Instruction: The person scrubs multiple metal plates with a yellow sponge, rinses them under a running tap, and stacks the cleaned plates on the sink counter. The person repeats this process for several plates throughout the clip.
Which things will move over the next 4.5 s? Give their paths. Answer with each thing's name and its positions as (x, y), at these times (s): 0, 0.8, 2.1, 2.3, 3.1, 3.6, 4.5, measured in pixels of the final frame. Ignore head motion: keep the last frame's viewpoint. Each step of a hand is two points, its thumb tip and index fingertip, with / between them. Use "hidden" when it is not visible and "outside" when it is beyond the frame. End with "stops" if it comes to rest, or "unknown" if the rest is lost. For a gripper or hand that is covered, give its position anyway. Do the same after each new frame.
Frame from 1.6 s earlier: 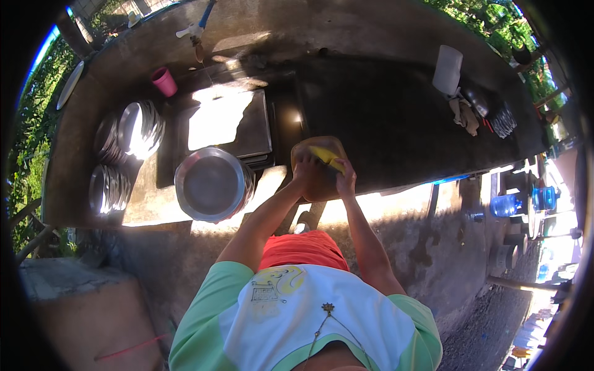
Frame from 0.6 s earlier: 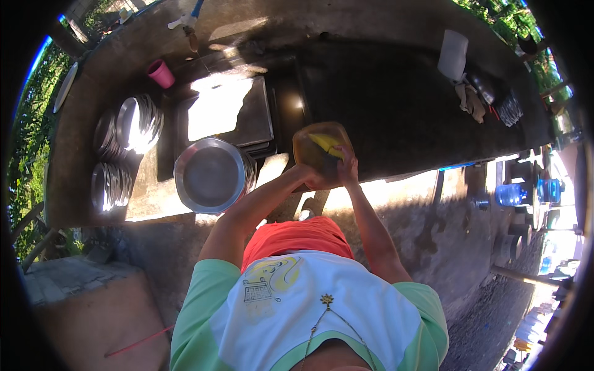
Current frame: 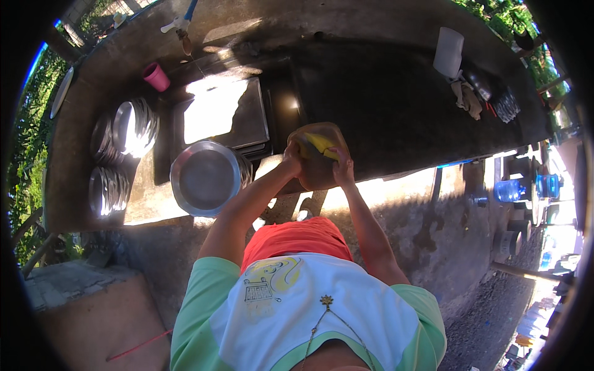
yellow sponge: (329, 151) (335, 132) (314, 132) (293, 139) (216, 168) (174, 189) (125, 187)
round metal plate: (206, 178) (206, 178) (206, 178) (206, 178) (202, 179) (168, 194) (147, 184)
left hand: (297, 139)/(305, 139) (315, 157)/(313, 150) (310, 128)/(318, 129) (328, 127)/(323, 126) (185, 204)/(170, 200) (158, 216)/(156, 219) (148, 204)/(141, 188)
right hand: (337, 162)/(332, 149) (341, 139)/(336, 126) (317, 136)/(316, 129) (316, 137)/(315, 133) (231, 148)/(223, 154) (175, 178)/(172, 170) (136, 168)/(119, 167)

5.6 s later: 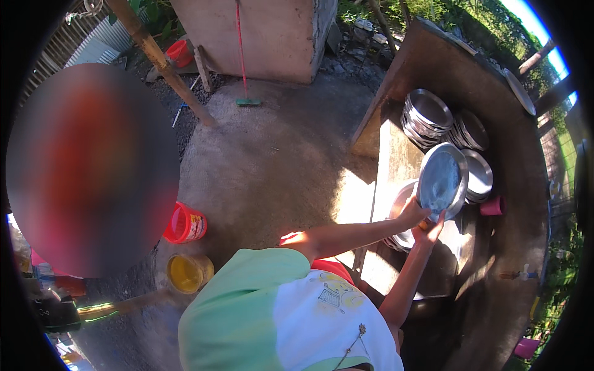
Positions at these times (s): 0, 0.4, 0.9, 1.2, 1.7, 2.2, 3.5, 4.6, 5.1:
yellow sponge: (426, 224) (481, 207) (444, 228) (441, 182) (435, 209) (397, 298) (436, 239) (438, 230) (453, 227)
round metal plate: (442, 182) (442, 195) (433, 180) (435, 208) (427, 194) (416, 282) (398, 291) stops
round metal plate: (406, 211) (406, 211) (406, 211) (406, 211) (406, 211) (411, 212) (440, 227) (457, 201) (452, 249)
left hand: (429, 213)/(427, 199) (424, 218)/(449, 213) (411, 181)/(419, 180) (404, 217)/(419, 208) (397, 192)/(412, 187) (386, 194)/(384, 182) (417, 223)/(428, 216) (428, 221)/(427, 196) (441, 216)/(446, 226)
right hand: (439, 211)/(428, 205) (476, 201)/(470, 193) (442, 223)/(443, 218) (438, 183)/(447, 173) (424, 202)/(453, 205) (396, 293)/(402, 292) (431, 239)/(439, 229) (431, 218)/(437, 219) (448, 222)/(457, 216)

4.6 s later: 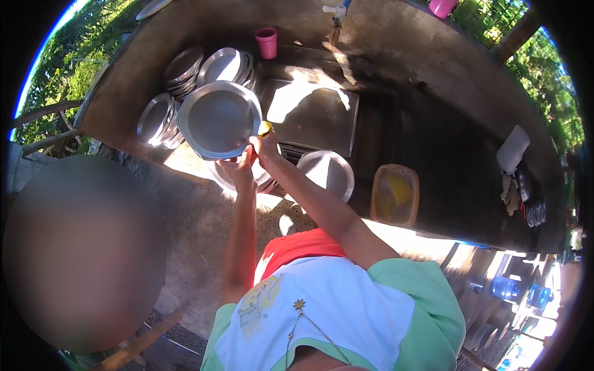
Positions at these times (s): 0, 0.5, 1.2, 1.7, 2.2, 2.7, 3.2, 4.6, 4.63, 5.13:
yellow sponge: (265, 128) (243, 130) (288, 140) (355, 140) (351, 144) (229, 150) (273, 105) (319, 166) (328, 162) (310, 157)
round metal plate: (220, 120) (261, 138) (309, 145) (322, 162) (322, 180) stops
round metal plate: (233, 171) (233, 171) (233, 171) (233, 171) (242, 158) (257, 150) (271, 141) (298, 122) (300, 120) (336, 138)
left hand: (246, 148)/(223, 145) (231, 144)/(250, 130) (296, 175)/(298, 155) (319, 196)/(338, 179) (216, 174)/(208, 172) (243, 182)/(248, 170) (265, 174)/(261, 152) (280, 137)/(287, 130) (283, 141)/(287, 132) (317, 173)/(319, 156)
right hand: (249, 138)/(253, 129) (235, 138)/(231, 125) (288, 149)/(288, 126) (345, 148)/(344, 133) (341, 139)/(348, 135) (240, 160)/(238, 156) (269, 111)/(258, 98) (309, 160)/(309, 150) (318, 155)/(319, 146) (317, 154)/(323, 131)

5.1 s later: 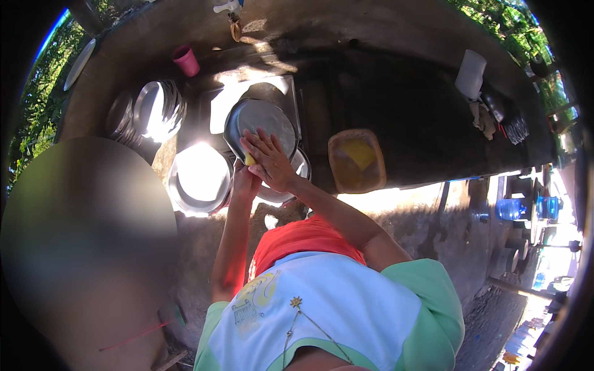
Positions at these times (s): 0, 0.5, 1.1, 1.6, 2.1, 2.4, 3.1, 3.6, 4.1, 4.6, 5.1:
yellow sponge: (250, 159) (363, 175) (359, 154) (361, 138) (318, 129) (190, 175) (161, 176) (162, 162) (204, 177) (176, 154) (165, 200)
round metal plate: (262, 132) (278, 164) (277, 170) stops
round metal plate: (200, 177) (200, 177) (200, 177) (200, 177) (206, 176) (201, 181) (196, 173) (192, 172) (175, 151) (166, 158) (179, 173)
left hand: (263, 170)/(259, 153) (277, 194)/(285, 185) (282, 201)/(287, 193) (251, 192)/(249, 172) (190, 202)/(175, 201) (187, 209)/(180, 204) (187, 203)/(178, 183) (183, 197)/(170, 177) (191, 183)/(177, 179) (202, 188)/(183, 171) (175, 192)/(164, 178)
right hand: (255, 153)/(252, 129) (357, 181)/(356, 171) (357, 167)/(359, 151) (365, 147)/(356, 133) (312, 128)/(312, 118) (201, 170)/(199, 161) (175, 164)/(154, 155) (166, 168)/(154, 168) (198, 165)/(196, 166) (175, 172)/(178, 151) (170, 204)/(165, 198)

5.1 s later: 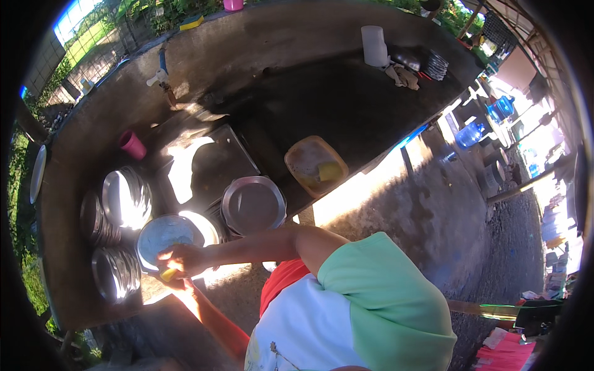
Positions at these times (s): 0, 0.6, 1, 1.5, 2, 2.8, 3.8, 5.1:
yellow sponge: (169, 273) (149, 237) (162, 265) (238, 168) (275, 181) (213, 220) (154, 260) (159, 255)
round metal plate: (170, 244) (171, 247) (158, 249) (215, 212) (254, 204) (246, 211) stops
round metal plate: (202, 232) (202, 232) (202, 232) (202, 232) (202, 232) (155, 258) (158, 252) (143, 251)
left hand: (175, 262)/(158, 255) (196, 272)/(181, 260) (177, 281)/(172, 275) (222, 247)/(227, 231) (246, 237)/(251, 216) (152, 256)/(146, 255) (174, 266)/(163, 249) (168, 263)/(159, 255)
right hand: (174, 275)/(168, 270) (158, 236)/(151, 231) (168, 267)/(153, 254) (230, 175)/(227, 172) (277, 185)/(276, 176) (208, 212)/(212, 208) (152, 243)/(139, 241) (160, 264)/(154, 257)

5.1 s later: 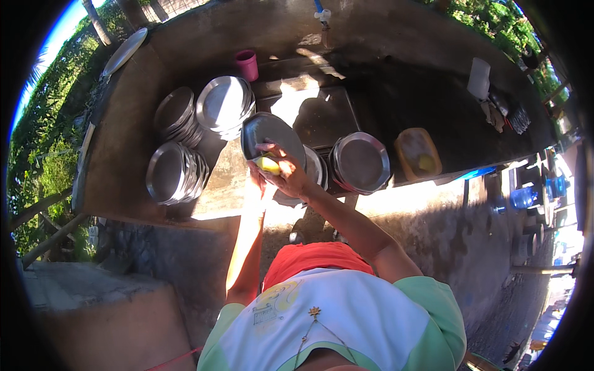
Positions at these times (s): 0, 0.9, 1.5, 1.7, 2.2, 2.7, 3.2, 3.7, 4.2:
yellow sponge: (268, 164) (283, 152) (398, 169) (394, 175) (395, 168) (395, 166) (383, 165) (265, 169) (277, 142)
round metal plate: (273, 147) (264, 160) (369, 158) (366, 160) (365, 160) (368, 160) stops
round metal plate: (309, 170) (309, 170) (309, 170) (309, 170) (309, 170) (309, 170) (292, 172) (282, 151) (289, 168)
left hand: (269, 178)/(262, 165) (256, 203)/(255, 196) (355, 182)/(358, 153) (340, 157)/(328, 141) (335, 159)/(330, 153) (342, 162)/(333, 153) (258, 185)/(252, 185) (256, 165)/(245, 157) (262, 194)/(258, 185)
right hand: (265, 173)/(262, 164) (282, 157)/(284, 139) (390, 162)/(392, 158) (388, 173)/(391, 169) (390, 166)/(394, 163) (387, 164)/(394, 161) (380, 150)/(382, 149) (276, 164)/(276, 154) (288, 149)/(278, 137)

